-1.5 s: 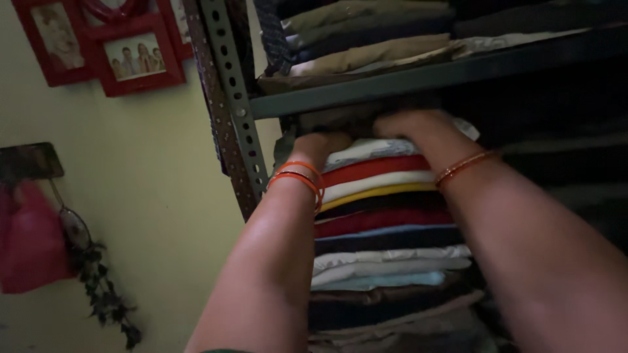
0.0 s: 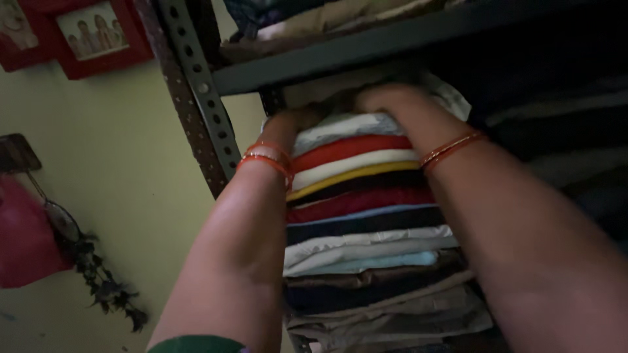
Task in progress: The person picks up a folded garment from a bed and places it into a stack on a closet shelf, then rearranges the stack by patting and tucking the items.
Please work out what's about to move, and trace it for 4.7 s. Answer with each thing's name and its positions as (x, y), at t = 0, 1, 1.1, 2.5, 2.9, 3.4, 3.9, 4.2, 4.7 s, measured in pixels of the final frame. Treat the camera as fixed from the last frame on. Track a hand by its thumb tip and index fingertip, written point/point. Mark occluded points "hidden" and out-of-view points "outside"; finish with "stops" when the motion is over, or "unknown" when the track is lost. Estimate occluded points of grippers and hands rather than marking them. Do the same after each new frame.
folded dark olive garment: (339, 103) (343, 95) (347, 96) (360, 100) (346, 103) (347, 106) (349, 108) (343, 101) (317, 106)
left hand: (326, 108)/(319, 96) (371, 110)/(356, 89) (369, 105)/(353, 93) (359, 108)/(346, 104) (352, 119)/(342, 117) (345, 123)/(338, 118) (343, 109)/(338, 107) (334, 112)/(330, 117) (329, 120)/(323, 124)

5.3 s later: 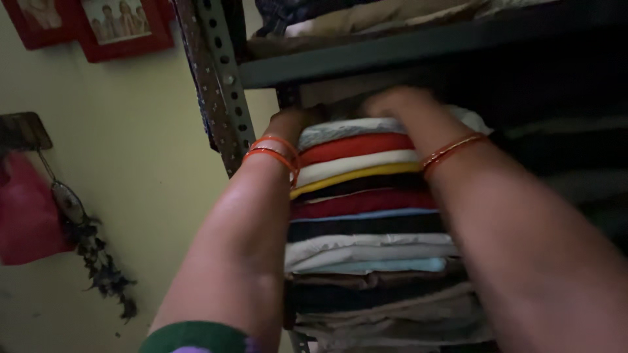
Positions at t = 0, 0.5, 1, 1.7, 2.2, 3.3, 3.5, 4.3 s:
stack of folded multicolored clothes: (368, 175) (369, 173) (366, 179) (370, 177) (375, 158) (377, 160) (380, 164) (378, 159)
left hand: (328, 116)/(310, 123) (347, 169)/(341, 115) (348, 180)/(332, 112) (320, 201)/(335, 117) (318, 149)/(342, 100) (337, 162)/(361, 100) (345, 185)/(365, 112) (355, 166)/(377, 111)
right hand: (356, 105)/(363, 104) (358, 92)/(364, 87) (396, 172)/(372, 103) (420, 191)/(400, 101) (446, 149)/(416, 86) (439, 169)/(429, 99) (441, 193)/(432, 105) (407, 204)/(392, 181)

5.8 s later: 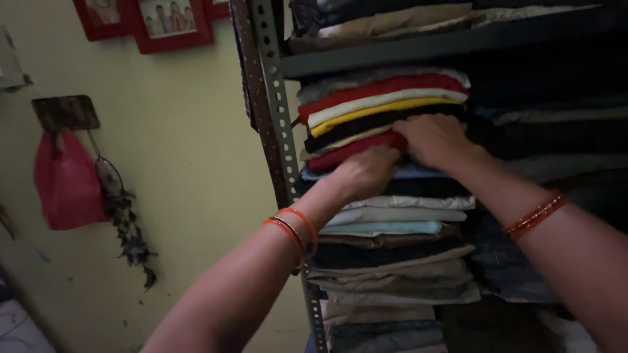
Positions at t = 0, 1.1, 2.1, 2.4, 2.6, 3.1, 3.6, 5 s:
folded dark olive garment: (368, 71) (366, 77) (363, 89) (366, 95) (373, 94) (365, 91) (371, 86) (371, 86)
stack of folded multicolored clothes: (383, 113) (385, 141) (391, 156) (391, 156) (391, 156) (382, 149) (381, 138) (389, 143)
left hand: (396, 169)/(397, 159) (381, 125)/(372, 96) (384, 122)/(380, 123) (372, 104)/(363, 119) (373, 104)/(368, 110) (323, 139)/(359, 101) (317, 130)/(338, 97) (321, 163)/(320, 126)
right hand: (405, 147)/(394, 136) (377, 109)/(386, 81) (383, 92)/(393, 78) (391, 93)/(406, 79) (394, 88)/(407, 78) (364, 160)/(362, 93) (357, 142)/(370, 96) (328, 164)/(327, 119)

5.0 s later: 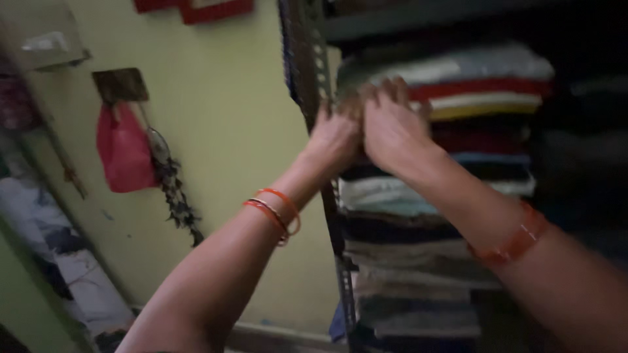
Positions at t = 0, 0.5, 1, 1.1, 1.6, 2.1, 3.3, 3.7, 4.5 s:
stack of folded multicolored clothes: (437, 113) (441, 141) hidden hidden hidden hidden hidden hidden hidden
left hand: (359, 135)/(361, 95) (326, 147)/(338, 106) (270, 192)/(270, 181) (266, 195)/(266, 178) (169, 247)/(183, 220) outside outside outside outside

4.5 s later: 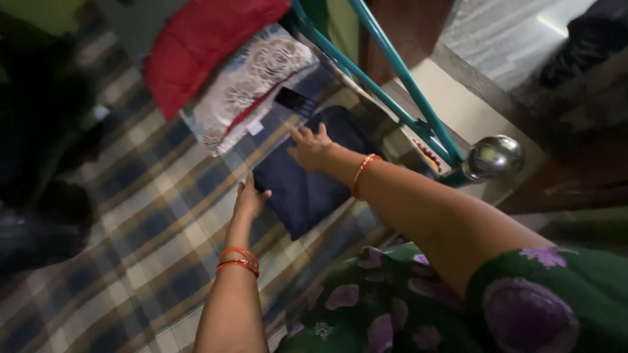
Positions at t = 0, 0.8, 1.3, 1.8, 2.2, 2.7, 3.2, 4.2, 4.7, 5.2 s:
folded navy blue garment: (309, 178) (309, 178) (309, 178) (317, 169) (320, 161) (309, 160) (310, 160) (220, 109) (58, 231) outside
left hand: (271, 192)/(249, 170) (327, 160)/(310, 129) (330, 160)/(309, 127) (315, 164)/(302, 132) (316, 171)/(311, 149) (345, 189)/(346, 196) (302, 155)/(323, 150) (187, 99)/(212, 76) outside unknown
right hand: (298, 159)/(291, 153) (353, 162)/(338, 120) (345, 143)/(348, 110) (339, 167)/(346, 157) (332, 163)/(343, 156) (327, 155)/(332, 152) (336, 151)/(323, 149) (206, 22)/outside (52, 127)/(60, 120) outside

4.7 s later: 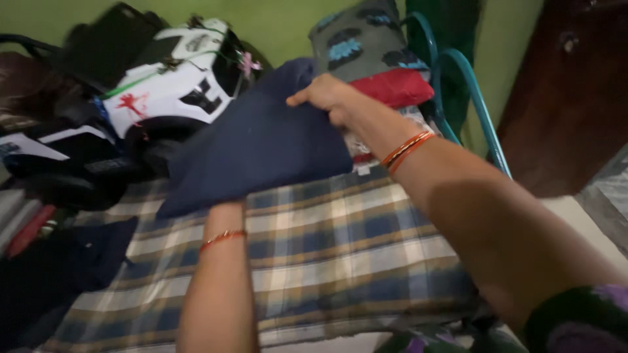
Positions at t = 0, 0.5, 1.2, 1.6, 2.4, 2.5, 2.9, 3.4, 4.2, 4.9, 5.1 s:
folded navy blue garment: (260, 142) (60, 253) outside outside outside outside outside outside outside outside outside
left hand: (194, 122)/(227, 112) outside outside outside unknown
right hand: (286, 101)/(287, 101) (102, 179)/(123, 162) outside outside outside outside outside outside outside outside outside

